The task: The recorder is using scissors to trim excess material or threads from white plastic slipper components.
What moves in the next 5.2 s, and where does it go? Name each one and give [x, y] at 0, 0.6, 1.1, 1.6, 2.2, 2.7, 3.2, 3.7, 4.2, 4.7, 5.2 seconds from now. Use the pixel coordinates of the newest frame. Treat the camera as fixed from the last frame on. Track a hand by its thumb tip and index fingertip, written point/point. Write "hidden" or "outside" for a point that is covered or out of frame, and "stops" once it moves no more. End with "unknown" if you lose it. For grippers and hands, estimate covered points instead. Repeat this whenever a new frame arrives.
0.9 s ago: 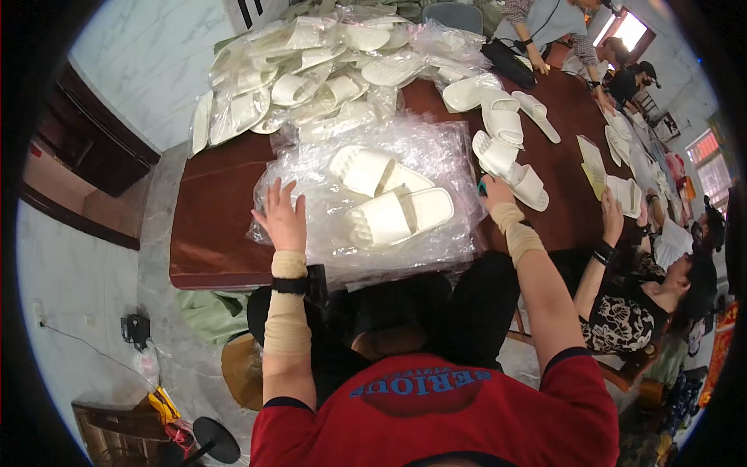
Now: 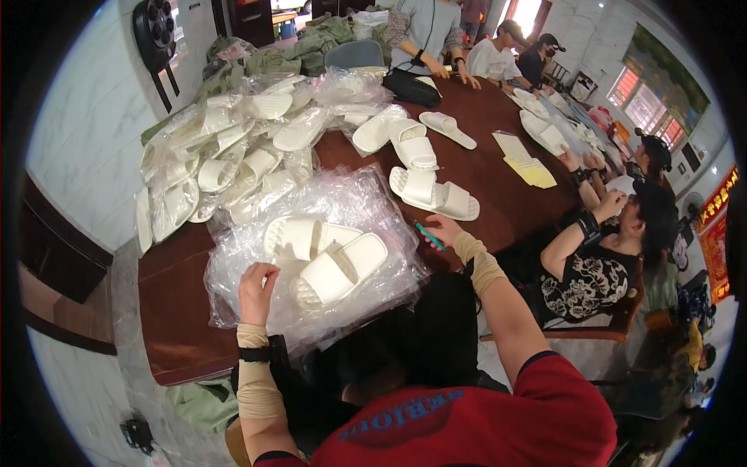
teal-handled scissors: [428, 236] [340, 265] [347, 241] [418, 229] [426, 229] [426, 229] [426, 229] [426, 229] [426, 229] [426, 229] hidden
white plastic slipper: [341, 270] [341, 270] [341, 270] [341, 270] [332, 270] [368, 250] [320, 243] [401, 177] [451, 160] stops
white plastic slipper: [306, 238] [306, 238] [306, 238] [306, 238] [306, 238] [306, 238] [297, 238] [389, 154] [446, 166] stops
left hand: [276, 275]/[275, 274] [279, 258]/[275, 257] [234, 277]/[232, 273] [208, 440]/[209, 438] [202, 350]/[190, 339] [291, 265]/[282, 243] [290, 269]/[275, 243] [290, 269]/[270, 246] [273, 266]/[270, 248] [270, 306]/[246, 294] [275, 299]/[256, 294]
right hand: [423, 226]/[424, 225] [346, 276]/[326, 252] [356, 247]/[349, 229] [414, 221]/[421, 215] [350, 254]/[351, 248] [360, 257]/[366, 243] [335, 269]/[328, 253] [402, 196]/[408, 183] [368, 261]/[361, 233] [330, 306]/[304, 292] [352, 278]/[331, 268]

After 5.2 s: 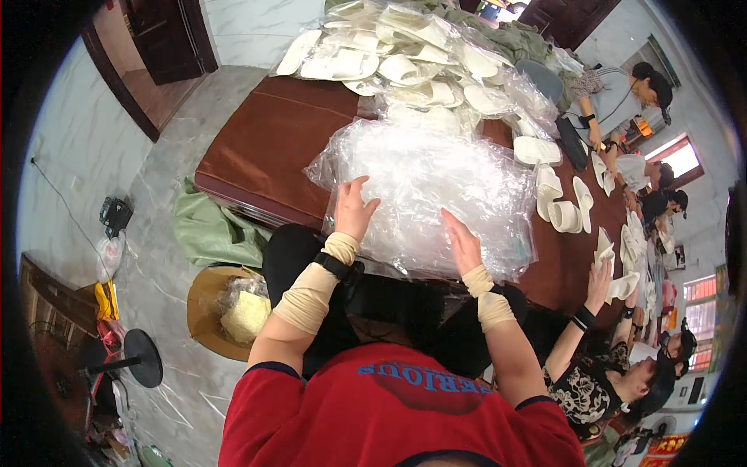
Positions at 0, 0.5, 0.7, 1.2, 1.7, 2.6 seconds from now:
clear plastic bag: [430, 198] [430, 198] [430, 198] [434, 203] [451, 206] [468, 217]
left hand: [378, 198]/[365, 182] [402, 215]/[396, 204] [382, 201]/[378, 194] [401, 199]/[410, 189] [426, 215]/[414, 213] [436, 233]/[425, 223]
right hand: [453, 234]/[446, 213] [458, 225]/[454, 208] [467, 232]/[461, 210] [430, 247]/[440, 212] [485, 218]/[483, 202] [470, 229]/[469, 213]

